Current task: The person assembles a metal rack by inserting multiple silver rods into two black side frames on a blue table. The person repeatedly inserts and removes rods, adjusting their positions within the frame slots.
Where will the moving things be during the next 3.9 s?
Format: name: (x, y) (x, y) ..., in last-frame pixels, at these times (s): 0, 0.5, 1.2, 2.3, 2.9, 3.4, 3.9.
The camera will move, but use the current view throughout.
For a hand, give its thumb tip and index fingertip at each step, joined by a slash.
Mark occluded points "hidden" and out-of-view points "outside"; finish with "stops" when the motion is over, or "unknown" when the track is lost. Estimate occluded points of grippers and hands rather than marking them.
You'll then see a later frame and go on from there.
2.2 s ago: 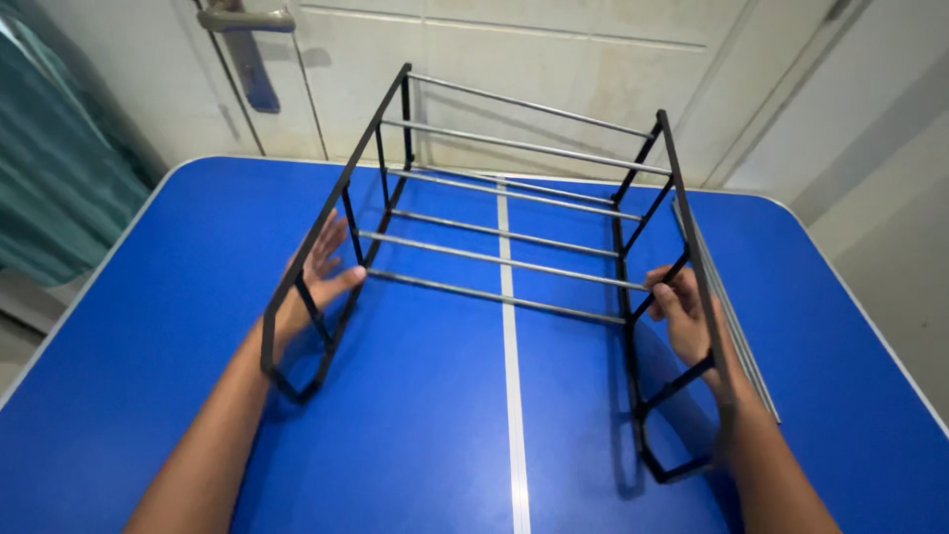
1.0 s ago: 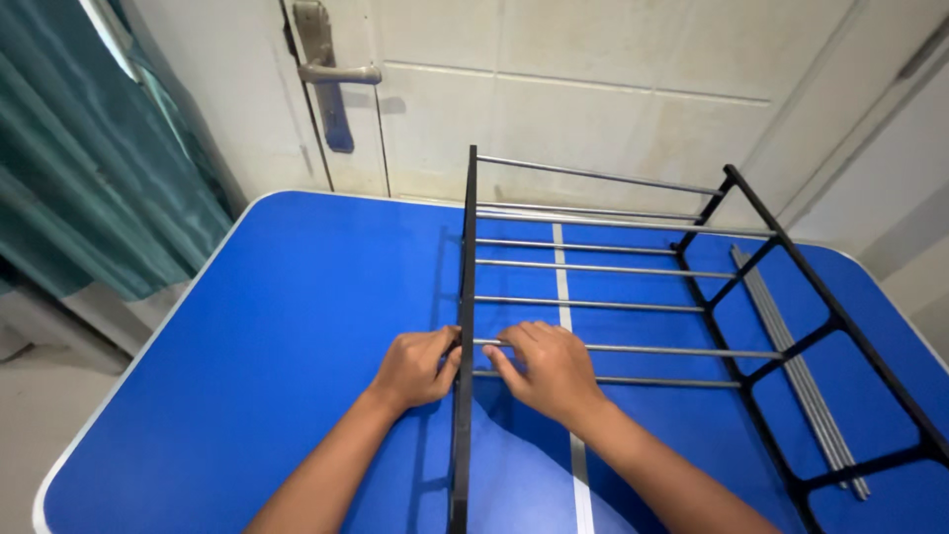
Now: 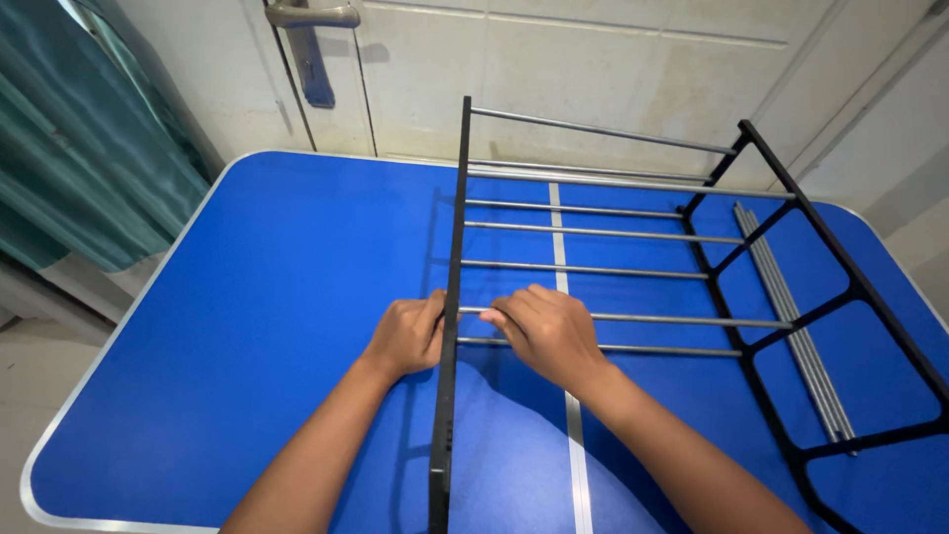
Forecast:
black metal rack with silver rods: (611, 274) (604, 270) (602, 261) (588, 270) stops
silver metal rod: (626, 317) (616, 309) (619, 309) (583, 309) (594, 310) stops
left hand: (452, 314)/(449, 303) (461, 301)/(450, 291) (435, 285)/(435, 278) (448, 299)/(441, 296) (442, 281)/(437, 316) (459, 299)/(447, 297) (452, 284)/(451, 306)
right hand: (482, 314)/(497, 309) (493, 307)/(488, 284) (899, 416)/(903, 362) (746, 334)/(743, 315) (752, 326)/(746, 309) stops

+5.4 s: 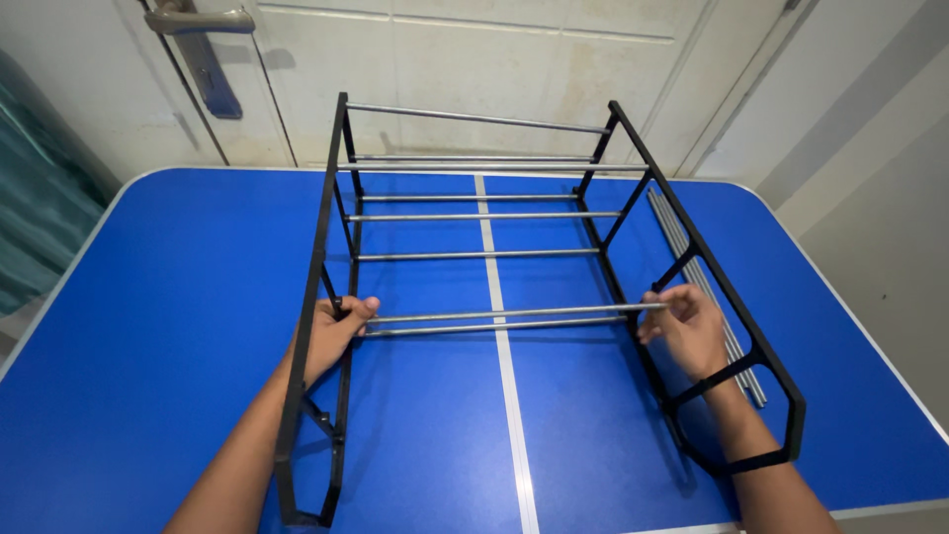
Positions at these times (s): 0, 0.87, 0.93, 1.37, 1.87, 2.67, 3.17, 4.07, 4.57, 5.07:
silver metal rod: (513, 313) (557, 305) (589, 300) (630, 270) (700, 220) (627, 203) (531, 334) (638, 246) (771, 177) outside
left hand: (378, 300)/(369, 329) (378, 309)/(375, 285) (375, 312)/(372, 281) (317, 303)/(318, 265) (367, 243)/(366, 179) (338, 201)/(344, 175) (333, 215)/(336, 190) (492, 379)/(519, 329) (497, 393)/(513, 247) (486, 378)/(503, 248)
right hand: (649, 298)/(657, 302) (722, 282)/(713, 288) (765, 271)/(748, 278) unknown

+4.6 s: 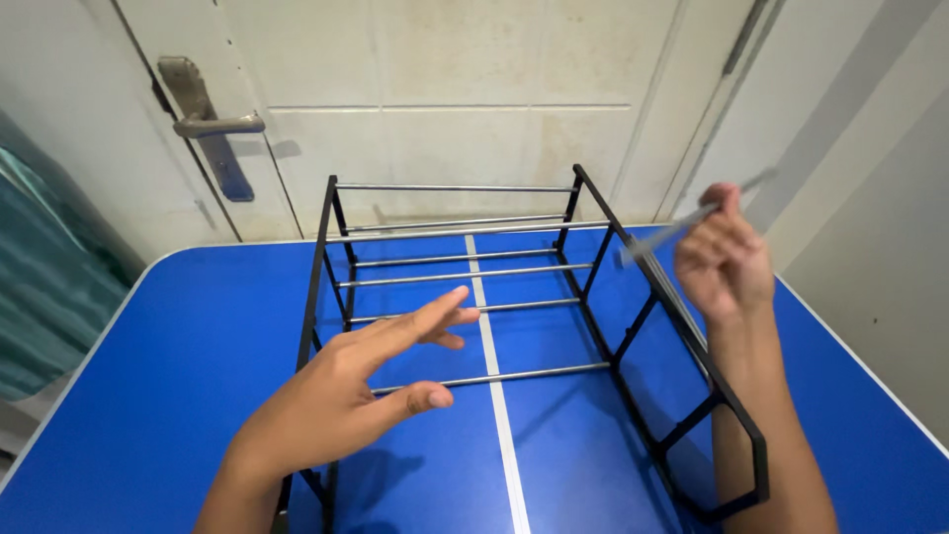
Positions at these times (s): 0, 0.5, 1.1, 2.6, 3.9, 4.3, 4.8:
black metal rack with silver rods: (480, 314) (480, 314) (480, 314) (480, 314) (461, 311) (470, 311) (468, 306)
silver metal rod: (697, 217) (842, 100) (718, 330) hidden hidden hidden hidden
silver metal rod: (483, 378) (483, 378) (483, 378) (483, 378) (488, 366) (486, 364) (486, 358)
left hand: (455, 405)/(463, 283) (448, 394)/(458, 285) (384, 295)/(366, 243) (267, 272)/(272, 254) (342, 349)/(352, 354) (359, 377)/(360, 359) (362, 382)/(360, 366)
right hand: (741, 187)/(734, 186) (806, 213)/(801, 172) (712, 321)/(701, 295) (753, 271)/(752, 250) (356, 386)/(375, 378) (372, 383)/(367, 368) (429, 344)/(411, 326)

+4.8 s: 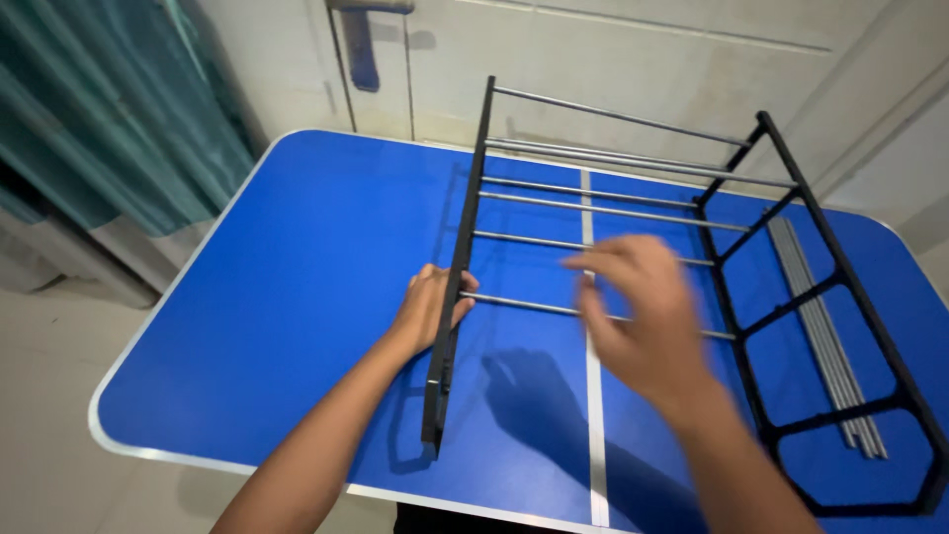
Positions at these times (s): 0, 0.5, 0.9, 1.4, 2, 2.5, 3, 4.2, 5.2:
black metal rack with silver rods: (611, 258) (605, 262) (588, 264) (581, 261) (577, 261) (597, 261) (607, 262) (617, 262) (617, 262)
silver metal rod: (596, 314) (588, 318) (568, 316) (567, 312) (574, 316) (602, 306) (643, 288) (566, 250) (772, 229)
left hand: (470, 305)/(471, 289) (457, 295)/(457, 281) (446, 288)/(444, 277) (445, 277)/(441, 276) (441, 266)/(442, 283) (457, 274)/(457, 283) (456, 290)/(454, 249) (393, 210)/(394, 196) (461, 132)/(459, 171)
right hand: (589, 293)/(577, 269) (862, 306)/(863, 293) (749, 345)/(735, 328) (730, 350)/(722, 338) (743, 334)/(732, 355) (768, 336)/(752, 349) (837, 320)/(813, 321) (852, 329)/(831, 310) outside

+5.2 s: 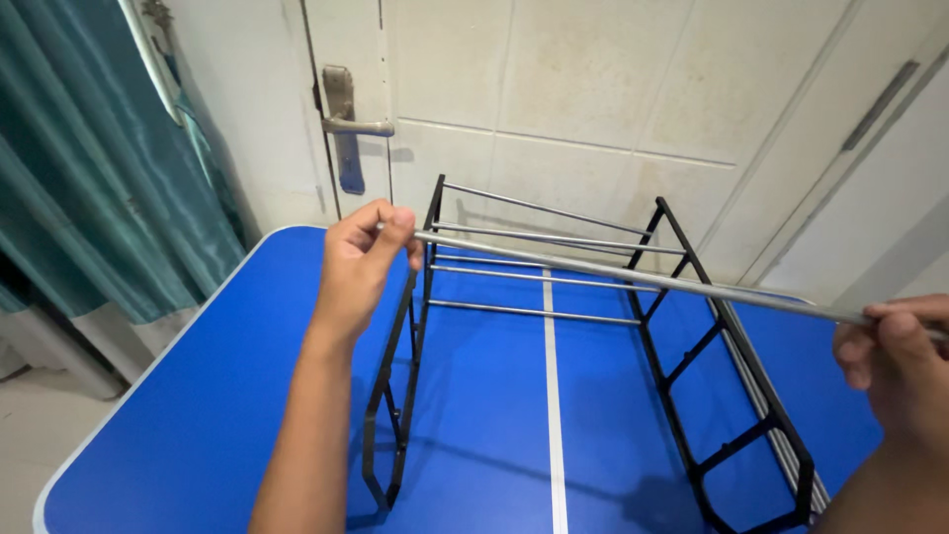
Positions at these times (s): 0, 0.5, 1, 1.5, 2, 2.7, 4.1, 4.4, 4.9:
silver metal rod: (652, 280) (637, 318) (639, 324) (747, 361) (769, 339) outside (780, 388) (779, 388) hidden
left hand: (407, 211)/(408, 240) (410, 217)/(407, 193) (399, 214)/(397, 205) (583, 438)/(519, 441) (576, 413)/(534, 384) (552, 405)/(531, 377) (423, 253)/(415, 240) stops
right hand: (890, 321)/(872, 319) (809, 428)/(798, 395) (775, 400)/(754, 368) outside/(914, 304) (886, 322)/(843, 325) outside (788, 400)/(779, 378) (776, 388)/(780, 378) (738, 391)/(763, 377)

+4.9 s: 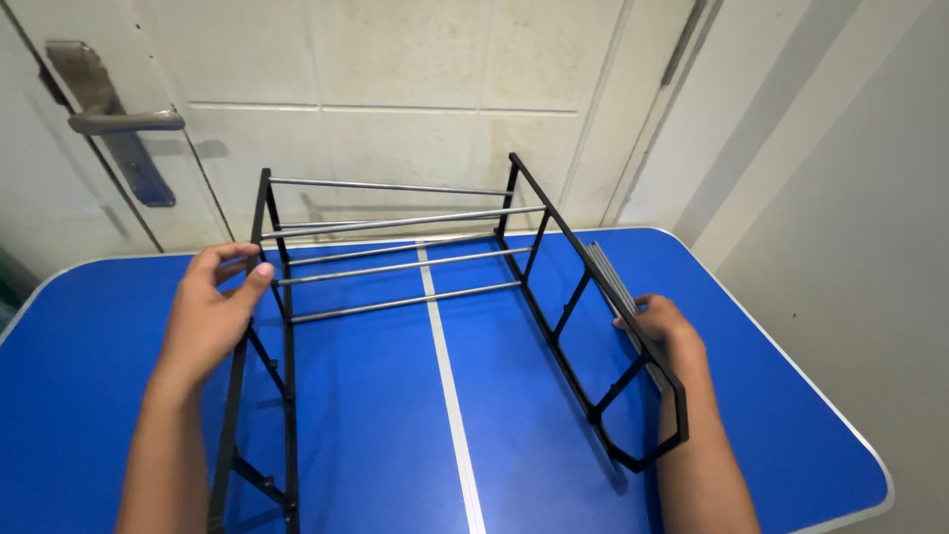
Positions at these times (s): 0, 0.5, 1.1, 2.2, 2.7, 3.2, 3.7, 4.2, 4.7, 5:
black metal rack with silver rods: (418, 306) (422, 306) (423, 348) (436, 345) (431, 341) (431, 347) (416, 349) (424, 341) stops
silver metal rod: (403, 221) (403, 221) (403, 221) (424, 266) (419, 256) (415, 263) (425, 267) (424, 263) (413, 261) (410, 260)
left hand: (268, 269)/(254, 248) (274, 288)/(260, 237) (266, 282)/(258, 252) (304, 288)/(274, 242) (295, 299)/(271, 252) (302, 285)/(299, 268) (283, 281)/(284, 272) (269, 273)/(270, 272) (254, 260)/(255, 263) (246, 256)/(247, 268)
right hand: (619, 327)/(636, 307) (614, 257)/(602, 248) (629, 272)/(624, 263) (274, 285)/(291, 283) (278, 287)/(293, 275) (329, 286)/(311, 258) (588, 242)/(584, 227) (580, 249)/(574, 223) (572, 251)/(561, 241) (570, 250)/(557, 241)

